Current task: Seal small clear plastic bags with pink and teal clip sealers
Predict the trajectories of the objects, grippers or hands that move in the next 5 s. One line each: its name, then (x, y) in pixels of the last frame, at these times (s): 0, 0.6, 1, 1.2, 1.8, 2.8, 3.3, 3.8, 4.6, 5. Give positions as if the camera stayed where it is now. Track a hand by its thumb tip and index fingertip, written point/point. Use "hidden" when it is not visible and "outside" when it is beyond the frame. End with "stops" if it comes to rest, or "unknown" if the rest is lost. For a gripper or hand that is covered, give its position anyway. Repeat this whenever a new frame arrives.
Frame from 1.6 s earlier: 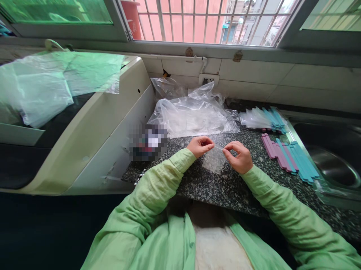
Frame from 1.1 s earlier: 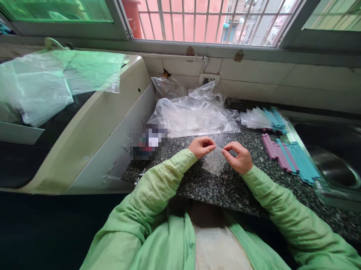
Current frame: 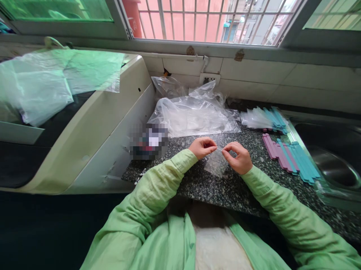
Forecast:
small clear plastic bag: (215, 161) (217, 161) (217, 162) (218, 161) (218, 161) (219, 162) (219, 160) (219, 160) (218, 153) (217, 154)

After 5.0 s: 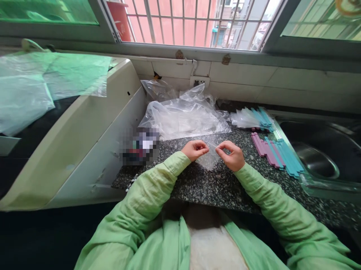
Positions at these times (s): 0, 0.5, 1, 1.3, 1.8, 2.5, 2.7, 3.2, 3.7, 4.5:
small clear plastic bag: (209, 155) (206, 149) (204, 147) (203, 149) (203, 153) stops
pink clip sealer: (256, 145) (256, 141) (246, 144) (221, 140) (208, 144) (206, 146) stops
left hand: (212, 151)/(207, 150) (207, 144)/(202, 146) (202, 139)/(200, 141) (201, 140)/(203, 142) (203, 143)/(207, 144) (203, 133)/(204, 147) stops
right hand: (217, 148)/(218, 150) (255, 139)/(261, 141) (245, 145)/(250, 146) (223, 142)/(224, 142) (211, 147)/(213, 146) (209, 149)/(212, 149) (209, 148)/(212, 149) (207, 149)/(211, 151) stops

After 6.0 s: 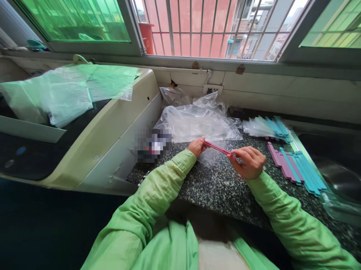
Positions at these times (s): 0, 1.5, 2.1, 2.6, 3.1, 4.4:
pink clip sealer: (225, 151) (229, 147) (229, 145) (229, 145) (230, 147) (229, 148)
left hand: (207, 133)/(210, 146) (200, 131)/(206, 144) (197, 131)/(203, 143) (199, 131)/(204, 143) (202, 134)/(206, 146) (214, 142)/(210, 146)
right hand: (230, 154)/(231, 153) (240, 151)/(241, 150) (242, 147)/(241, 144) (241, 147)/(240, 144) (235, 149)/(234, 147) (228, 150)/(229, 149)

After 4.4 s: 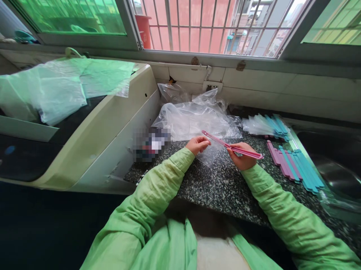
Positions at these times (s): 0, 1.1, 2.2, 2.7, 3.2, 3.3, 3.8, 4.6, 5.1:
pink clip sealer: (228, 146) (225, 150) (223, 148) (219, 145) (218, 144) (218, 144) (216, 143) stops
right hand: (228, 148)/(229, 147) (224, 152)/(225, 150) (228, 151)/(229, 149) (228, 151)/(228, 148) (227, 150)/(226, 145) (227, 150)/(225, 145) (226, 150)/(224, 145) (224, 151)/(220, 146) (223, 152)/(220, 147)

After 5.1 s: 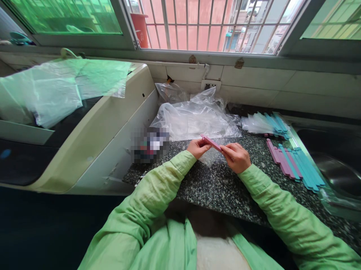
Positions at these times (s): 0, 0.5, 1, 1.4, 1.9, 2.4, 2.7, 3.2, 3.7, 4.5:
small clear plastic bag: (212, 153) (211, 153) (209, 153) (208, 161) (208, 161) (208, 159) (208, 160) (208, 160) (208, 159) (214, 155)
pink clip sealer: (213, 143) (212, 144) (210, 144) (214, 153) (214, 152) (214, 151) (214, 151) (215, 152) (214, 151) (219, 144)
left hand: (215, 146)/(213, 144) (215, 147)/(213, 145) (212, 141)/(210, 146) (216, 148)/(209, 153) (217, 151)/(211, 153) (214, 145)/(210, 148) (215, 146)/(210, 149) (215, 147)/(211, 149) (215, 145)/(210, 149) (217, 150)/(212, 152)
right hand: (222, 151)/(219, 146) (222, 151)/(219, 146) (220, 153)/(218, 147) (218, 156)/(217, 153) (216, 158)/(217, 159) (217, 157)/(218, 159) (217, 157)/(218, 159) (218, 156)/(218, 158) (217, 156)/(218, 157) (224, 151)/(224, 151)

